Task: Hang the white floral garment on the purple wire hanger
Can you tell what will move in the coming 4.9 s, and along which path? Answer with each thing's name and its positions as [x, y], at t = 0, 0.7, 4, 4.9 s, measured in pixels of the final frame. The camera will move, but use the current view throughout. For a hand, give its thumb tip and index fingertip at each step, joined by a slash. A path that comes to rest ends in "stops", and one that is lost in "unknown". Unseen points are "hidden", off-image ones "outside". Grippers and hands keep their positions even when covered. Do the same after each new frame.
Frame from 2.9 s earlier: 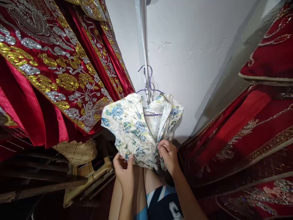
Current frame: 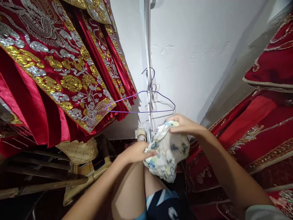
white floral garment: [167, 150] [148, 132] [148, 134] [146, 135]
right hand: [167, 132]/[168, 133] [171, 114]/[173, 119] [162, 147]/[162, 150] [163, 146]/[167, 153]

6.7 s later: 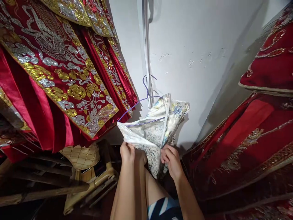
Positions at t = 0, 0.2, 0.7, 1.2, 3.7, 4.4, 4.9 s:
white floral garment: [156, 131] [160, 138] [159, 165] [162, 153] [152, 143] [160, 139] [155, 136]
purple wire hanger: [147, 109] [147, 109] [147, 109] [147, 109] [109, 111] [159, 103] [145, 109]
left hand: [127, 137]/[127, 134] [134, 141]/[135, 139] [169, 152]/[173, 151] [146, 160]/[139, 164] [126, 120]/[127, 120] [121, 131]/[135, 128] [139, 149]/[140, 146]
right hand: [160, 149]/[164, 155] [165, 158]/[169, 162] [171, 143]/[157, 151] [166, 126]/[164, 122] [173, 155]/[152, 138] unknown

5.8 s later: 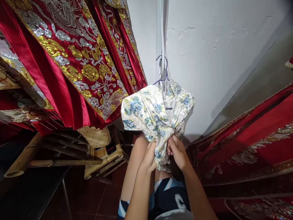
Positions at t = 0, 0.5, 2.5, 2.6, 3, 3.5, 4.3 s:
white floral garment: [159, 119] [163, 121] [156, 115] [158, 114] [178, 133] [175, 147] [195, 172]
left hand: [160, 139]/[163, 137] [151, 140]/[145, 136] [116, 97]/[116, 99] [121, 106]/[120, 106] [153, 128]/[154, 129] [181, 152]/[190, 156] [179, 174]/[183, 155]
right hand: [168, 137]/[169, 146] [171, 138]/[171, 146] [165, 118]/[167, 124] [164, 121]/[166, 128] [172, 141]/[177, 151] [182, 132]/[176, 140] [215, 203]/[215, 193]

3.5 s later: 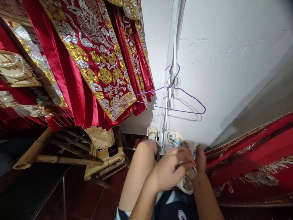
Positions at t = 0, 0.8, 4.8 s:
white floral garment: [182, 156] [206, 187] [129, 141]
purple wire hanger: [170, 98] [170, 98] [148, 95]
left hand: [190, 162]/[201, 168] [186, 186]/[192, 165] unknown
right hand: [190, 141]/[183, 148] outside/[231, 214] [175, 160]/[186, 136]

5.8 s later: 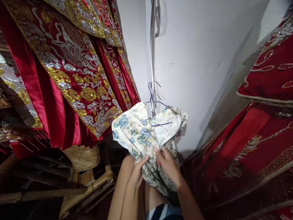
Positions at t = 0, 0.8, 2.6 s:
white floral garment: [149, 139] [157, 134] [158, 142]
left hand: [147, 155]/[145, 148] [159, 154]/[158, 154] [132, 145]/[134, 147]
right hand: [155, 150]/[160, 157] [153, 147]/[152, 154] [156, 159]/[158, 170]

